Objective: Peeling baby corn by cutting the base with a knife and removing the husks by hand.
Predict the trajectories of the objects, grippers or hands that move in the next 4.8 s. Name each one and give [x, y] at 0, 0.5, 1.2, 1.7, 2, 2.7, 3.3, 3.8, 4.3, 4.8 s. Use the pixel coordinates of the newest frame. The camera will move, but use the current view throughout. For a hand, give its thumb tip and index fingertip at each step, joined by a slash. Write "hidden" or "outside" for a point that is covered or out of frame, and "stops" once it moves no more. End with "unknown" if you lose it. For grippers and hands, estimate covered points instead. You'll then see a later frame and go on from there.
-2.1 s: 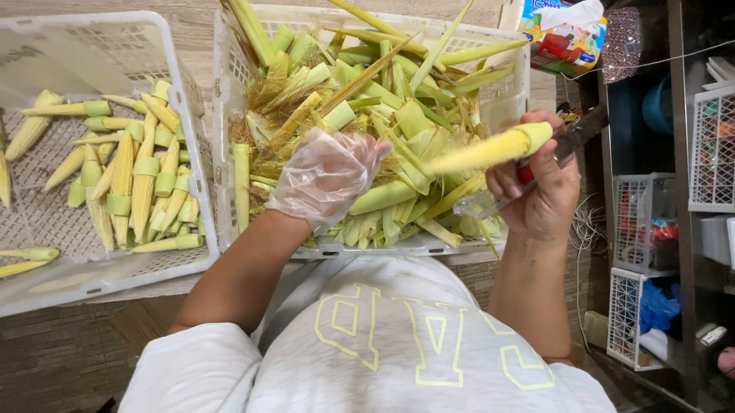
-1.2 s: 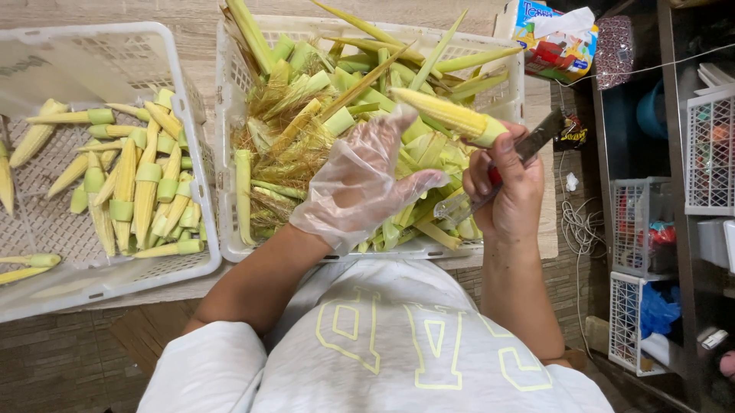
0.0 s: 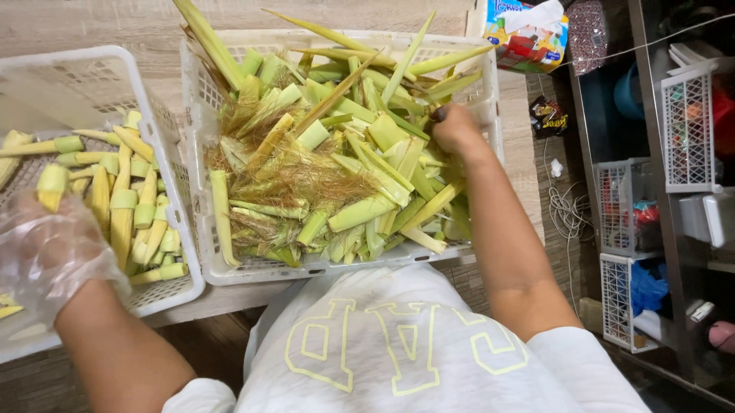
utility knife with red grip: [440, 116] [447, 102] [459, 202] [490, 183] [487, 182] [471, 184] [500, 165] [448, 208] [443, 208] [438, 207]
slender baby corn ear: hidden hidden [395, 134] [435, 177] [434, 185] [412, 196] [416, 194] [417, 210] [421, 221] [403, 201]
left hand: [75, 197]/[44, 208] [129, 145]/[104, 138] [414, 143]/[409, 117] [447, 193]/[431, 154] [445, 201]/[428, 163] [428, 184]/[407, 165] [421, 195]/[413, 175] [424, 218]/[422, 196] [429, 225]/[429, 205] [418, 208]/[401, 182]
right hand: [438, 130]/[432, 118] [446, 122]/[446, 112] [424, 199]/[437, 176] [451, 176]/[455, 168] [448, 179]/[457, 170] [442, 173]/[449, 175] [477, 176]/[484, 139] [463, 212]/[439, 173] [453, 190]/[439, 170] [457, 208]/[437, 165]

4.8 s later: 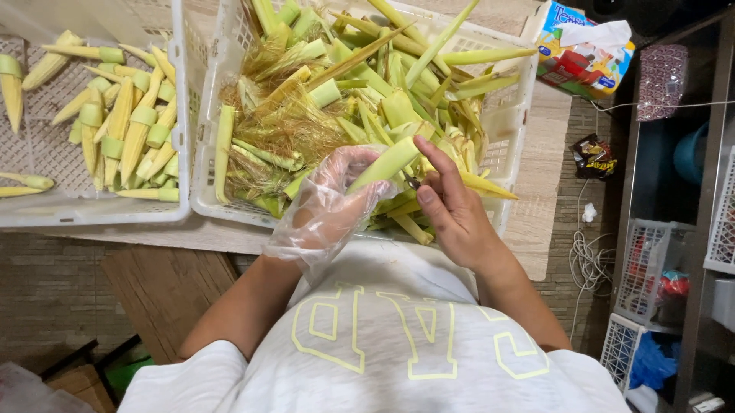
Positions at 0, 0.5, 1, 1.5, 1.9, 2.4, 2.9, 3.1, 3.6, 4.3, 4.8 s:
utility knife with red grip: [413, 182] [404, 181] [409, 189] [414, 183] [409, 175] [438, 178] [413, 175] [411, 174] [436, 177] [409, 194] [391, 185]
slender baby corn ear: [381, 169] [378, 171] [396, 187] [383, 169] [383, 169] [396, 170] [385, 164] [383, 166] [376, 179] [377, 140] [359, 99]
left hand: [393, 178]/[386, 150] [382, 189]/[382, 169] [382, 183]/[386, 172] [376, 182]/[380, 172] [384, 188]/[390, 180] [386, 172]/[399, 161] [390, 174]/[382, 148] [391, 176]/[386, 154] [381, 165]/[401, 171] [392, 154]/[383, 117] [369, 132]/[360, 74]
right hand: [432, 188]/[424, 140] [417, 187]/[420, 140] [418, 192]/[424, 141] [423, 192]/[419, 143] [421, 182]/[422, 136] [440, 180]/[438, 129] [427, 180]/[422, 133] [425, 179]/[420, 134] [444, 179]/[431, 132] [412, 158]/[404, 110] [387, 171]/[389, 129]

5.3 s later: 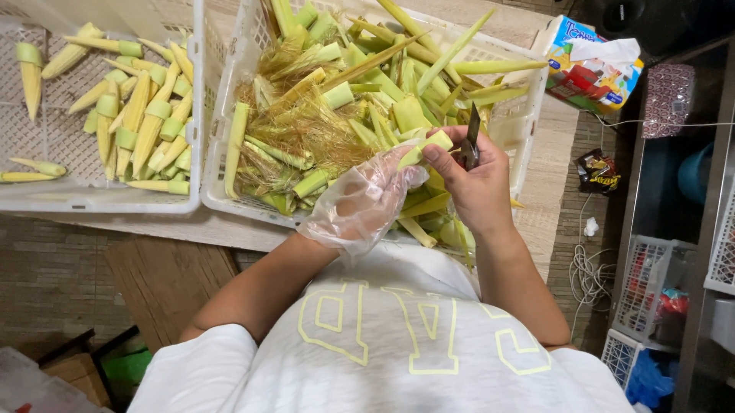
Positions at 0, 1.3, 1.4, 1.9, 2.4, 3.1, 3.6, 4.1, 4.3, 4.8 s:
utility knife with red grip: [470, 147] [492, 148] [495, 150] [432, 189] [468, 180] [501, 123] [476, 89] [569, 179] [533, 178] [444, 176]
slender baby corn ear: [418, 154] [433, 151] [435, 149] [389, 164] [402, 167] [238, 89] hidden hidden hidden hidden
thick baby corn ear: hidden hidden hidden hidden hidden hidden hidden [487, 176] [451, 158] [412, 161]
rolled green corn husk: hidden [382, 156] [380, 153] [355, 132] [342, 111] [276, 65] stops
left hand: [406, 178]/[416, 153] [396, 146]/[390, 139] [394, 145]/[389, 139] [373, 123]/[384, 117] [372, 114]/[354, 83] [184, 127]/[186, 118] [192, 81]/[158, 62] [490, 195]/[511, 134] [462, 175]/[469, 148] [413, 174]/[422, 137]
right hand: [426, 148]/[434, 131] [453, 145]/[458, 128] [460, 141]/[464, 125] [423, 167]/[408, 161] [439, 176]/[441, 155] [478, 101]/[475, 94] [448, 83]/[466, 81] [496, 182]/[529, 145] [527, 193]/[500, 130] [460, 184]/[449, 131]

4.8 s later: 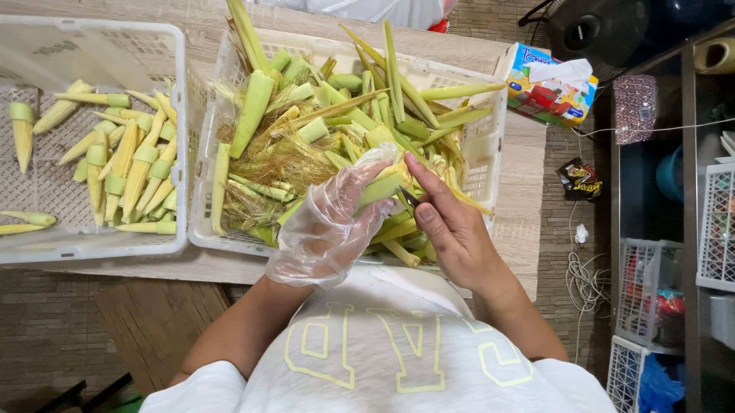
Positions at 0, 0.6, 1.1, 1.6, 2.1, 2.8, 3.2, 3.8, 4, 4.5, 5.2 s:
utility knife with red grip: [411, 200] [405, 188] [421, 160] [411, 195] [417, 189] [449, 188] [414, 202] [412, 198] [408, 201] [403, 194] [403, 191]
thick baby corn ear: [380, 188] [385, 195] [388, 212] [381, 196] [392, 201] [411, 178] [386, 180] [387, 185] [392, 192] [374, 178] [369, 175]
wide pale husk leaf: hidden hidden hidden hidden [370, 196] [286, 146] stops
left hand: [382, 201]/[387, 166] [393, 208]/[391, 166] [385, 191]/[379, 161] [345, 182]/[346, 181] [358, 175]/[356, 167] [410, 206]/[375, 128] [387, 202]/[379, 156] [379, 203]/[378, 170] [382, 203]/[388, 175] [371, 197]/[377, 175] [370, 179]/[378, 165]
right hand: [426, 206]/[412, 159] [416, 198]/[407, 166] [426, 172]/[418, 167] [363, 210]/[401, 183] [378, 204]/[401, 167] [419, 188]/[432, 172] [430, 203]/[429, 153] [422, 203]/[436, 156] [417, 207]/[430, 157] [416, 199]/[421, 150] [414, 197]/[418, 147]

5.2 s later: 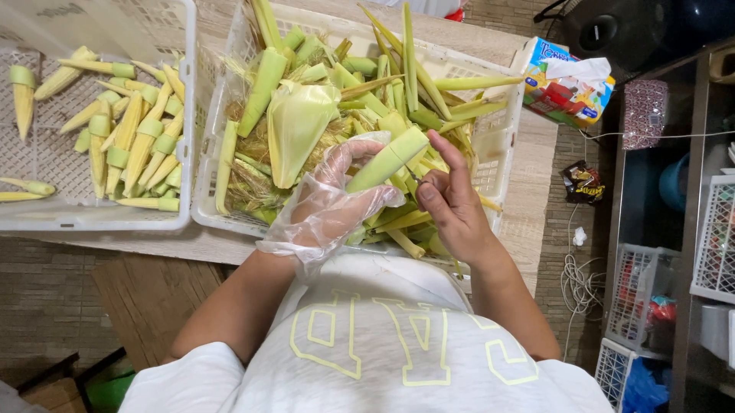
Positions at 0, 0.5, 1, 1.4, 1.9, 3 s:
utility knife with red grip: [418, 181] [417, 186] [424, 198] [410, 199] [383, 198] [467, 177]
thick baby corn ear: [386, 162] [396, 175] [377, 157] [382, 142] [329, 116] [407, 193]
left hand: [387, 166]/[394, 152] [387, 192]/[395, 171] [380, 167]/[391, 149] [388, 163]/[383, 126] [365, 161]/[363, 107] [399, 187]/[400, 195]
right hand: [429, 187]/[437, 136] [426, 191]/[440, 135] [438, 189]/[416, 153] [417, 176]/[400, 143] [387, 186]/[386, 149] [434, 181]/[424, 157]

